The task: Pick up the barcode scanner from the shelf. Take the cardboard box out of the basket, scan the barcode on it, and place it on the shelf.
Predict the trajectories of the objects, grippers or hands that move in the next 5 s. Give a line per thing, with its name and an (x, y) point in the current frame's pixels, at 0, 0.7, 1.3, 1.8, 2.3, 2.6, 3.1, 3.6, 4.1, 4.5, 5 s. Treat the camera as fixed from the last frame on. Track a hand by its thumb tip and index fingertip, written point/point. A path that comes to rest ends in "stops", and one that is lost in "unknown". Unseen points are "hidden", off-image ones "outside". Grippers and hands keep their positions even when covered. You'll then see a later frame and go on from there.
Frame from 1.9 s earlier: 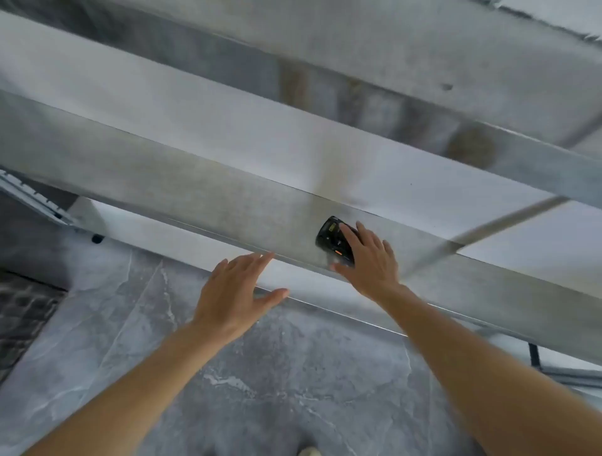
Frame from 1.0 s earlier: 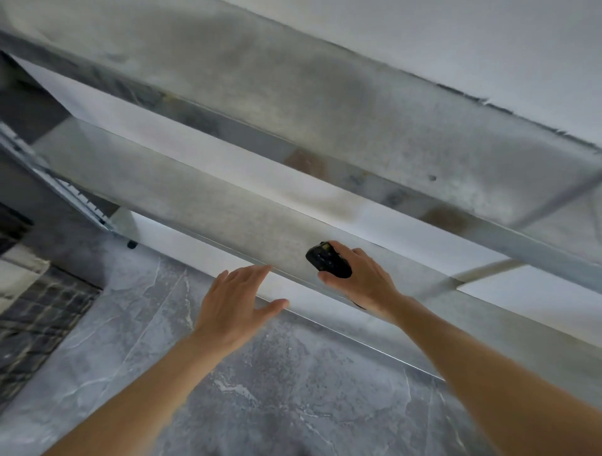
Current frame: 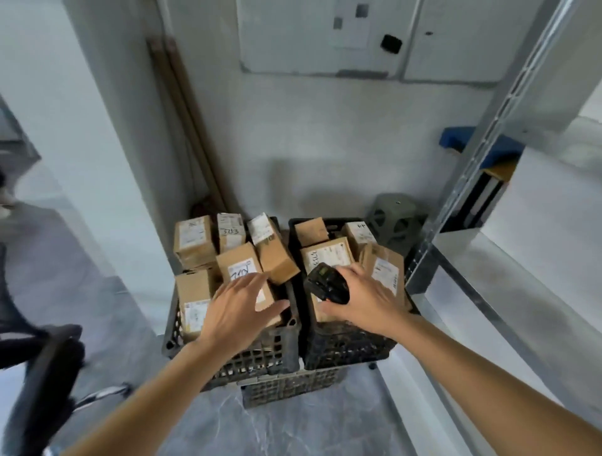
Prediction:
black handheld barcode scanner: (327, 284) (220, 253) (212, 290) (207, 290) (216, 234) (224, 194) (257, 157) (322, 138) (499, 162) outside outside
slim cardboard box with yellow-marked label: (195, 303) (195, 303) (195, 303) (192, 300) (191, 241) (200, 187) (233, 148) (283, 121) (411, 115) (522, 123) outside
left hand: (288, 298)/(269, 265) (170, 279)/(150, 258) (175, 311)/(167, 295) (178, 311)/(177, 298) (184, 258)/(178, 231) (188, 201)/(187, 187) (218, 171)/(219, 149) (260, 139)/(263, 112) (372, 134)/(378, 96) (468, 143)/(470, 93) (574, 71)/(595, 12)
right hand: (315, 303)/(331, 269) (208, 271)/(225, 241) (202, 306)/(216, 279) (195, 304)/(208, 282) (199, 242)/(212, 230) (208, 206)/(219, 190) (238, 172)/(251, 154) (304, 160)/(323, 118) (481, 201)/(505, 137) outside outside

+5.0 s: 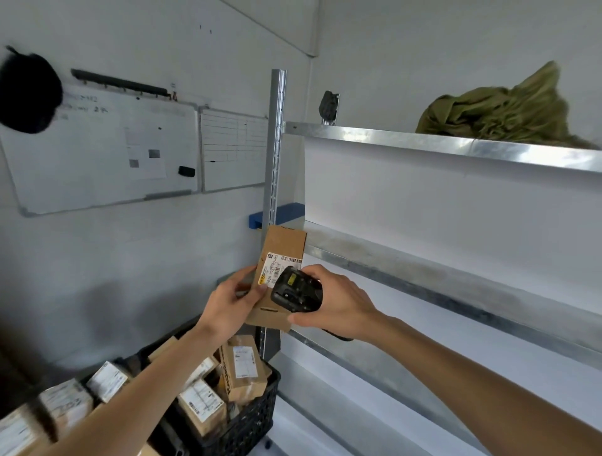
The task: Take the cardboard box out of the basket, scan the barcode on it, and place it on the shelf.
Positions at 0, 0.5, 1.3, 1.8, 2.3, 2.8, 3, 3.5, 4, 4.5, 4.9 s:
black handheld barcode scanner: (297, 291) (316, 241) (308, 229) (301, 226) (305, 222) (305, 220) (305, 220) (285, 219) (175, 275) (52, 410) (52, 434)
slim cardboard box with yellow-marked label: (277, 276) (297, 233) (298, 230) (297, 229) (299, 228) (301, 227) stops
left hand: (265, 282)/(264, 261) (292, 260)/(285, 229) (294, 238)/(293, 224) (289, 229)/(293, 218) (291, 225)/(293, 216) (291, 225)/(294, 215) (290, 225)/(292, 215) (263, 221)/(265, 211) (131, 285)/(118, 276) outside outside
right hand: (286, 316)/(298, 269) (307, 260)/(315, 224) (302, 239)/(307, 222) (293, 231)/(303, 221) (295, 228)/(305, 222) (297, 225)/(306, 220) (297, 226)/(306, 219) (277, 230)/(282, 215) (166, 293)/(178, 272) (48, 438)/(58, 395) outside/(59, 425)

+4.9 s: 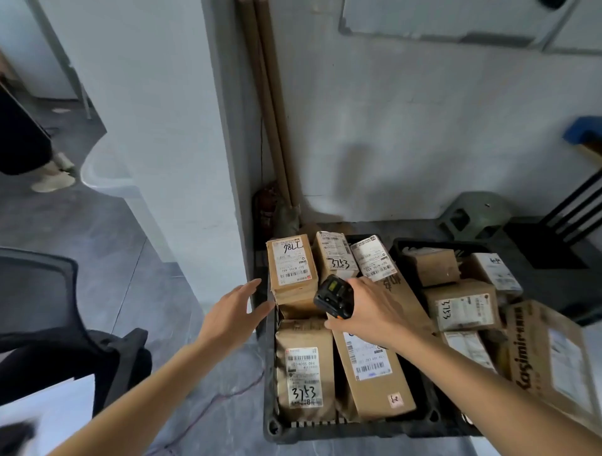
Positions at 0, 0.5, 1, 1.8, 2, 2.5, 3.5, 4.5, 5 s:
black handheld barcode scanner: (335, 297) (309, 277) (311, 277) (375, 260) (454, 234) outside hidden hidden hidden
cardboard box marked 7786: (292, 267) (292, 267) (292, 269) (324, 247) (356, 230) (574, 231) outside outside outside
left hand: (274, 297)/(260, 273) (276, 282)/(262, 268) (277, 280)/(274, 269) (285, 247)/(297, 237) (315, 226)/(327, 221) outside outside unknown
right hand: (325, 322)/(340, 290) (304, 298)/(311, 274) (302, 299)/(310, 281) (348, 290)/(365, 260) (418, 266)/(440, 231) outside unknown

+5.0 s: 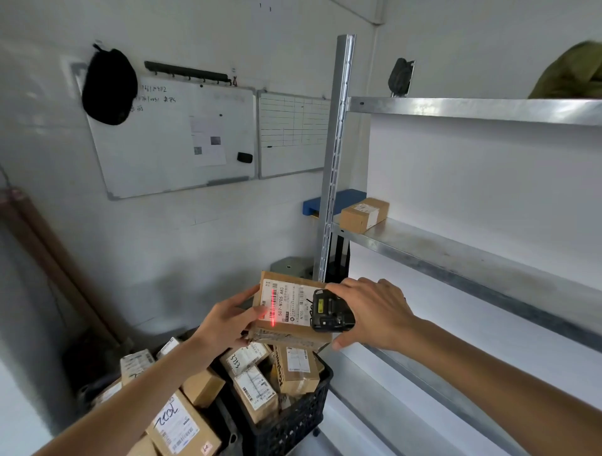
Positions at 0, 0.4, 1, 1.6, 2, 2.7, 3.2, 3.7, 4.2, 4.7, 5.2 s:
black handheld barcode scanner: (331, 311) (325, 306) (325, 291) (381, 261) (415, 233) (406, 221) (409, 215) (411, 213) (409, 205) (281, 217) (123, 315)
cardboard box marked 7786: (292, 309) (287, 305) (290, 288) (359, 248) (396, 229) (391, 223) (394, 219) (396, 217) (401, 215) stops
left hand: (265, 307)/(262, 282) (260, 303)/(259, 277) (262, 289)/(260, 261) (353, 258)/(332, 241) (396, 232)/(382, 226) (382, 218)/(382, 214) (385, 213)/(381, 210) (388, 210)/(380, 209) (380, 207)/(375, 200) (249, 224)/(242, 216) (72, 341)/(59, 336)
right hand: (325, 344)/(322, 285) (316, 336)/(317, 279) (315, 325)/(324, 266) (362, 280)/(380, 246) (403, 247)/(415, 222) (396, 230)/(407, 218) (400, 224)/(411, 211) (403, 223)/(414, 211) (399, 216)/(408, 201) (272, 231)/(281, 212) (109, 334)/(128, 318)

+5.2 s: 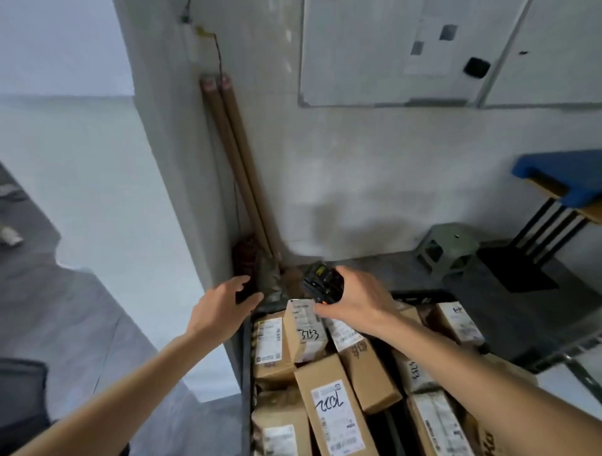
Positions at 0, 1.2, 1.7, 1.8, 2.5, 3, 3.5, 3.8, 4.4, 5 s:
black handheld barcode scanner: (324, 283) (320, 321) (364, 318) (390, 320) hidden hidden hidden hidden hidden hidden
small cardboard box marked 3753: (305, 330) (303, 316) (341, 304) (365, 306) hidden hidden hidden hidden hidden hidden
left hand: (262, 292)/(248, 273) (293, 325)/(289, 307) (324, 314)/(326, 287) (344, 313)/(346, 285) unknown
right hand: (307, 309)/(326, 286) (308, 339)/(316, 322) (342, 337)/(356, 318) (365, 342)/(381, 322) unknown

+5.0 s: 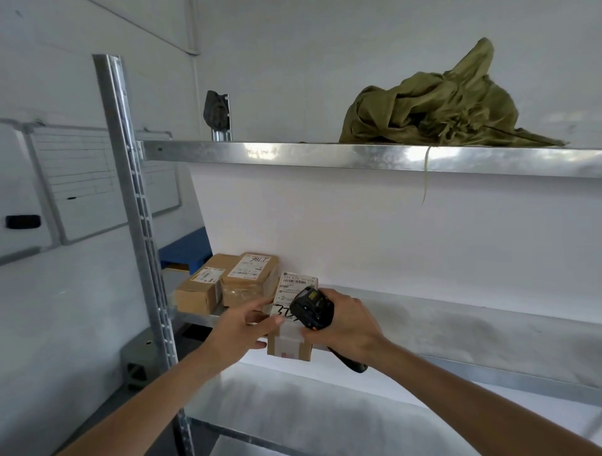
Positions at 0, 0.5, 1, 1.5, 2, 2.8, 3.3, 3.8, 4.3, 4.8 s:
black handheld barcode scanner: (312, 308) (299, 287) (299, 277) (304, 274) (214, 307) outside outside outside outside outside
small cardboard box marked 3753: (293, 315) (282, 288) (284, 277) (281, 273) (281, 279) hidden hidden hidden hidden hidden
left hand: (282, 320)/(279, 297) (270, 293)/(273, 280) (276, 279)/(273, 268) (271, 277)/(270, 262) (159, 332)/(148, 307) outside outside outside outside outside
right hand: (302, 332)/(308, 298) (290, 305)/(297, 283) (292, 293)/(300, 276) (295, 291)/(303, 271) (198, 342)/(209, 296) outside outside outside outside outside

